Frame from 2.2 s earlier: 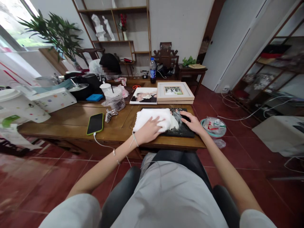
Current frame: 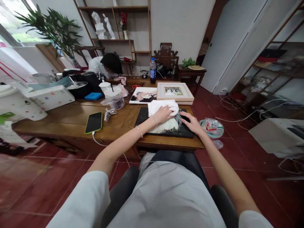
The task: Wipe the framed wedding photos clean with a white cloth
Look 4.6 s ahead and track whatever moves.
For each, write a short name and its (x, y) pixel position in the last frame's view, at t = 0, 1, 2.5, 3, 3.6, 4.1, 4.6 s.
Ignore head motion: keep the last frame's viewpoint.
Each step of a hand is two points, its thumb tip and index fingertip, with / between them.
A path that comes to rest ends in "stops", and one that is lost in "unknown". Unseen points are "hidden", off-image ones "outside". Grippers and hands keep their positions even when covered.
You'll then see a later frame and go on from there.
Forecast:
white cloth: (163, 108) (162, 114) (173, 108) (144, 109) (166, 117) (142, 113) (165, 124)
left hand: (174, 116)/(173, 114) (175, 122)/(175, 121) (182, 112)/(180, 112) (150, 116)/(150, 116) (172, 126)/(176, 125) (146, 122)/(149, 123) (170, 136)/(176, 134)

